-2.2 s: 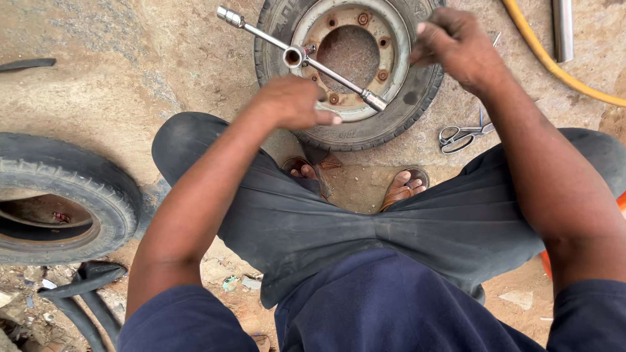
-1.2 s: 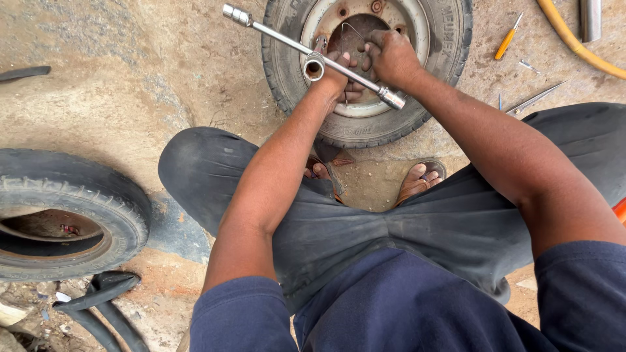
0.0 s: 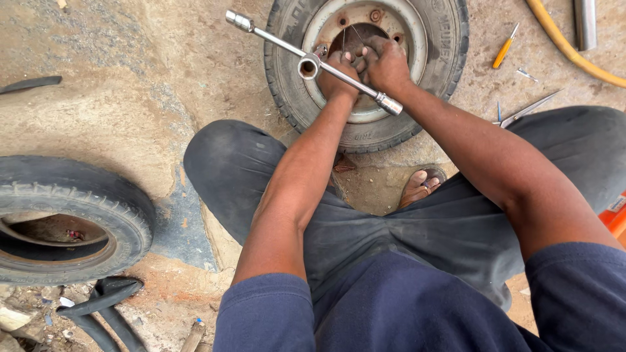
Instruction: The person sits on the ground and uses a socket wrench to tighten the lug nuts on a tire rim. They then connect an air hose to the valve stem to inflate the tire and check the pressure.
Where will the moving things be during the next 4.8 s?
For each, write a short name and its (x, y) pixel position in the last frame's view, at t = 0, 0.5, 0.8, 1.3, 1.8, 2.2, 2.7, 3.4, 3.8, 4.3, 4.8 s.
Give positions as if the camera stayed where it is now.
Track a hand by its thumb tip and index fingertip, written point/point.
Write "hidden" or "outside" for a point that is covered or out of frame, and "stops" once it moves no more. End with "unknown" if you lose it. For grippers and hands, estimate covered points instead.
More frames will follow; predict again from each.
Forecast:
chrome cross socket wrench: (314, 61) (314, 61) (314, 72) (319, 68) (307, 67) (309, 70) (306, 75) (309, 77) (306, 77) (319, 76) (319, 72)
thin bent metal wire: (346, 34) (344, 41) (341, 52) (341, 52) (341, 52) (341, 52) (341, 52) (344, 47) (340, 53) stops
left hand: (345, 52)/(344, 57) (357, 104)/(342, 97) (298, 59)/(301, 24) (321, 74)/(302, 66) (325, 76)/(295, 27) (326, 67)/(337, 92) (324, 105)/(298, 95) (324, 49)/outside (305, 80)/(289, 37) (326, 67)/(342, 87) (322, 91)/(279, 33)
right hand: (365, 50)/(364, 46) (364, 52)/(361, 49) (345, 69)/(369, 39) (337, 84)/(359, 40) (336, 91)/(361, 43) (346, 83)/(364, 39) (345, 83)/(379, 45) (342, 76)/(358, 60) (341, 84)/(367, 52) (345, 78)/(350, 62) (339, 71)/(341, 52)

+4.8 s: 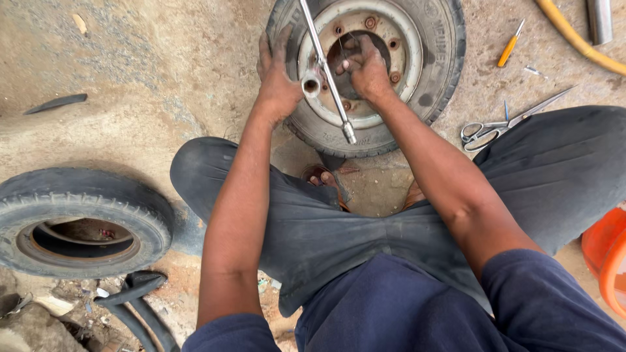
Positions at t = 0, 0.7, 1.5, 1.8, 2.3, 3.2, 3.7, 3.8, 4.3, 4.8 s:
chrome cross socket wrench: (322, 65) (330, 60) (320, 61) (320, 69) (321, 75) (324, 85) stops
thin bent metal wire: (342, 43) (348, 43) (350, 38) (352, 35) (351, 40) hidden hidden hidden (346, 47) (346, 56)
left hand: (325, 84)/(281, 24) (317, 72)/(271, 21) (341, 65)/(313, 69) (339, 60)/(328, 74) (321, 59)/(266, 19) (323, 62)/(269, 21) (325, 62)/(270, 18) (324, 60)/(271, 20) (326, 50)/(272, 17) (325, 57)/(275, 21)
right hand: (343, 61)/(345, 42) (344, 65)/(368, 39) (350, 54)/(360, 40) (350, 53)/(358, 45) (353, 55)/(355, 44) (345, 49)/(359, 39) (349, 50)/(357, 38) (347, 55)/(353, 48) (348, 58)/(356, 51) (349, 67)/(354, 60)

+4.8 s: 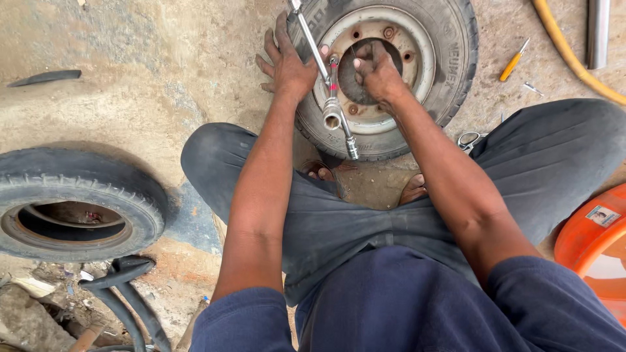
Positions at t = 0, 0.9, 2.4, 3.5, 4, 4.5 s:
chrome cross socket wrench: (329, 82) (329, 82) (329, 82) (349, 88) (349, 87) (349, 82)
small tire on gray metal rim: (379, 67) (379, 67) (379, 67) (387, 83) (378, 89) (374, 94)
thin bent metal wire: (354, 50) hidden hidden (485, 52) stops
left hand: (332, 51)/(282, 12) (335, 52)/(285, 13) (331, 64)/(285, 29) (311, 75)/(292, 47) (305, 81)/(294, 50) (306, 82)/(294, 49)
right hand: (354, 62)/(360, 55) (357, 68)/(373, 52) (365, 82)/(374, 83) (331, 84)/(358, 65) (324, 80)/(345, 53) (330, 86)/(352, 62)

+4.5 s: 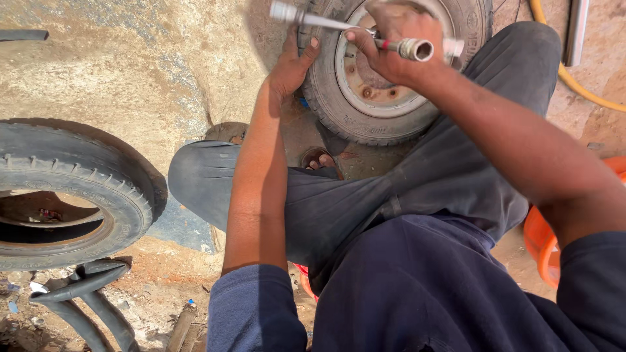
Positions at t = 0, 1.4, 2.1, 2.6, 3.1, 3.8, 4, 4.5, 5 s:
chrome cross socket wrench: (374, 34) (383, 46) (368, 43) (380, 47) (359, 47) (355, 40) (347, 36) (352, 37) (351, 33)
small tire on gray metal rim: (391, 54) (397, 60) (393, 55) (393, 55) (383, 41) (382, 35) (382, 35) (382, 35) (385, 27)
left hand: (317, 42)/(299, 9) (323, 45)/(302, 16) (318, 44)/(297, 12) (323, 41)/(295, 12) (339, 47)/(286, 9) (340, 43)/(288, 11) (335, 42)/(280, 11) (335, 40)/(283, 5) (338, 50)/(287, 5)
right hand: (351, 40)/(373, 14) (360, 41)/(382, 12) (345, 42)/(366, 26) (353, 61)/(352, 7) (341, 34)/(357, 14) (336, 36)/(344, 28) (327, 31)/(339, 16) (372, 34)/(329, 28) (357, 24)/(363, 7)

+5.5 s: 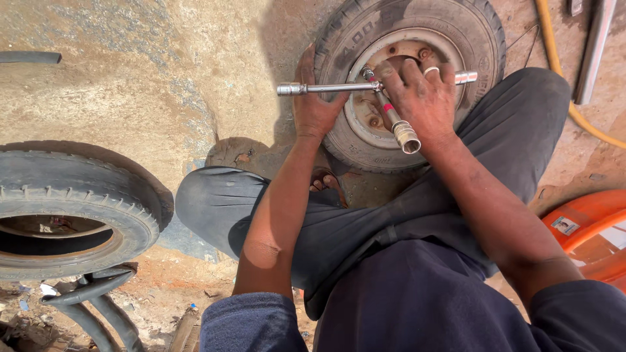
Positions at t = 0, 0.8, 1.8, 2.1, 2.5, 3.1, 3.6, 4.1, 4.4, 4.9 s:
chrome cross socket wrench: (378, 86) (465, 55) (465, 73) (464, 65) (462, 64) (458, 62) (483, 69) (470, 116) (473, 117) (457, 116)
small tire on gray metal rim: (407, 80) (416, 93) (417, 101) (424, 94) stops
left hand: (355, 88)/(312, 45) (359, 81)/(315, 40) (365, 82)/(322, 43) (366, 82)/(322, 43) (367, 80)/(325, 41) (366, 81)/(321, 43) (364, 81)/(321, 43) (363, 71)/(317, 34) (361, 67)/(315, 32) (359, 68)/(312, 32)
right hand: (373, 96)/(384, 70) (456, 65)/(463, 48) (446, 82)/(490, 40) (463, 72)/(479, 45) unknown

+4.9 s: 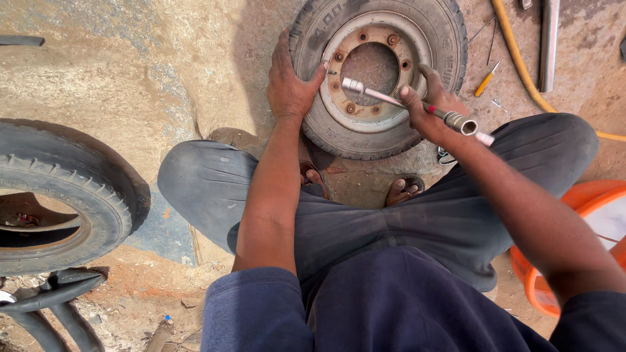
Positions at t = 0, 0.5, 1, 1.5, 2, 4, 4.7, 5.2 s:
chrome cross socket wrench: (416, 108) (421, 96) (423, 97) (410, 82) outside (420, 6) (414, 22) (407, 16)
small tire on gray metal rim: (375, 70) (375, 70) (380, 60) (369, 58) (362, 15) stops
left hand: (328, 66)/(283, 30) (339, 67)/(308, 22) (382, 133)/(369, 99) (385, 120)/(358, 99) (422, 37)/(377, 39) outside outside (387, 22)/(356, 11)
right hand: (400, 87)/(422, 54) (405, 116)/(402, 69) (409, 90)/(431, 84) (412, 90)/(430, 68) outside (409, 21)/outside (447, 34)/outside (430, 1)/outside

